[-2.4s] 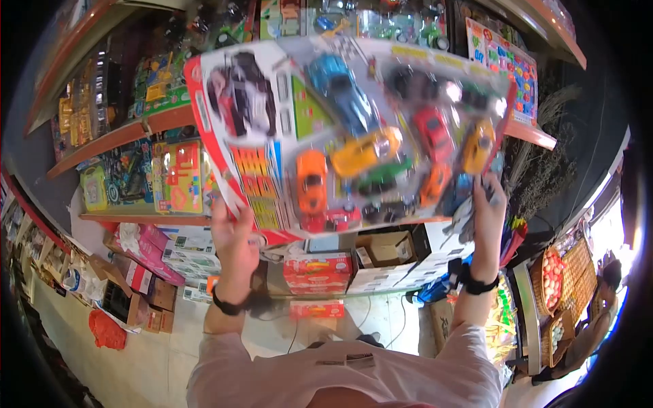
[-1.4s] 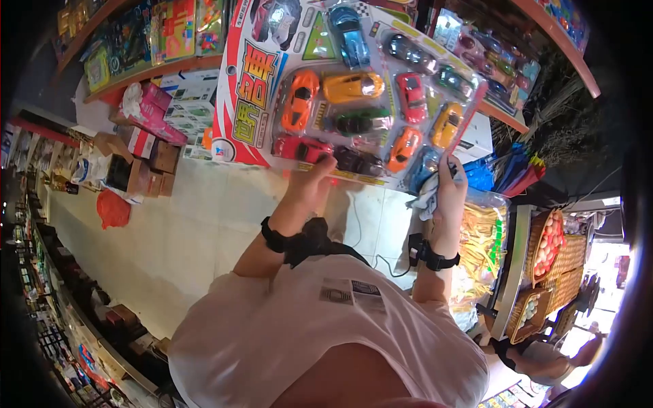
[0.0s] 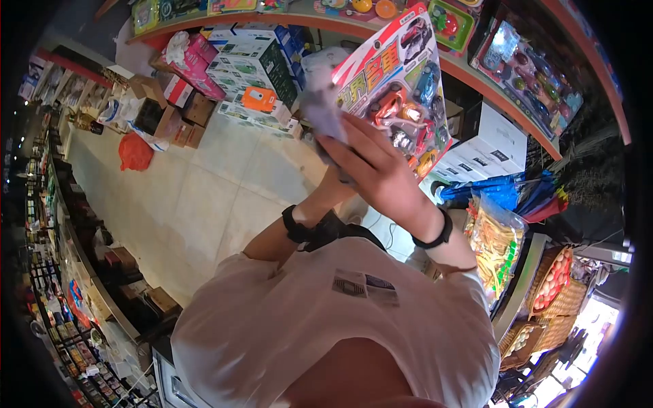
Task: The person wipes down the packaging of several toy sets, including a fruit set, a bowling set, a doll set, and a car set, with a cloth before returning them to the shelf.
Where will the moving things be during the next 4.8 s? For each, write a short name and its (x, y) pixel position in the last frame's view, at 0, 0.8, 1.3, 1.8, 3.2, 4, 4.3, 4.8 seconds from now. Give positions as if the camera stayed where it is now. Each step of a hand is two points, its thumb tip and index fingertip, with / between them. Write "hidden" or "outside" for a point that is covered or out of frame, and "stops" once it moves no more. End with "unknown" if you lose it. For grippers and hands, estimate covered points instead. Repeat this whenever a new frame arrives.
toy car set blister pack: (393, 102) (364, 125) (361, 121) (363, 125) (378, 115) (382, 121) (409, 130) (380, 133)
grey cleaning cloth: (322, 110) (407, 49) (401, 102) (369, 142) (389, 131) (438, 85) (383, 74) (411, 58)
left hand: (373, 169)/(366, 134) (358, 173)/(355, 158) (352, 177)/(347, 153) (350, 173)/(350, 153) (370, 167)/(366, 148) (371, 175)/(368, 155) (380, 181)/(377, 145) (369, 177)/(367, 153)
right hand: (352, 163)/(334, 131) (417, 90)/(400, 53) (399, 139)/(392, 103) (377, 187)/(360, 155) (403, 161)/(393, 134) (432, 121)/(440, 87) (386, 135)/(376, 93) (414, 104)/(405, 62)

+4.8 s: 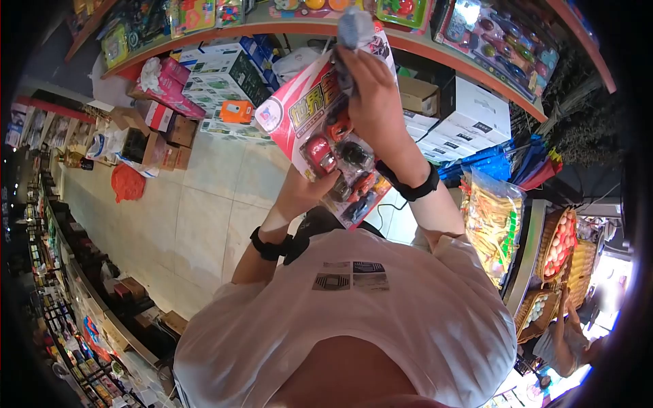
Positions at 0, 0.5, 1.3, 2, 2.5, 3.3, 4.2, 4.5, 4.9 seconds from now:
toy car set blister pack: (340, 124) (326, 114) (267, 77) (177, 57) (173, 50) (192, 53) (205, 53) (207, 50) (204, 44)
grey cleaning cloth: (352, 43) (356, 60) (304, 104) (241, 74) (258, 75) (232, 60) (223, 34) (226, 40) (231, 47)
left hand: (336, 171)/(331, 147) (319, 166)/(314, 150) (255, 124)/(251, 114) (169, 97)/(177, 85) (165, 91)/(172, 79) (185, 102)/(178, 93) (199, 101)/(194, 93) (198, 100)/(195, 90) (199, 90)/(195, 83)
right hand: (365, 89)/(345, 48) (364, 113)/(345, 81) (310, 148)/(291, 119) (260, 116)/(235, 93) (274, 96)/(257, 72) (242, 80)/(233, 55) (230, 56)/(220, 32) (233, 76)/(215, 50) (242, 85)/(223, 63)

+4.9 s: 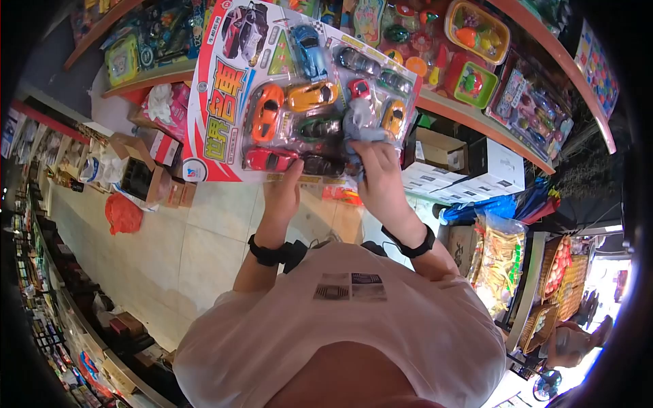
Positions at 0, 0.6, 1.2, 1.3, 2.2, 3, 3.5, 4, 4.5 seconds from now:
toy car set blister pack: (304, 100) (309, 107) (334, 122) (329, 123) (429, 73) hidden outside stops
grey cleaning cloth: (361, 124) (324, 146) (282, 151) (286, 157) (503, 170) (588, 64) (574, 48) (582, 45) (526, 107)
left hand: (299, 162)/(289, 151) (317, 169)/(309, 149) (319, 195)/(316, 169) (317, 195)/(316, 172) (322, 115)/(326, 94) outside outside outside (347, 129)/(346, 120)
right hand: (371, 175)/(356, 145) (338, 172)/(319, 144) (310, 198)/(285, 181) (321, 201)/(299, 187) (500, 154)/(492, 149) unknown

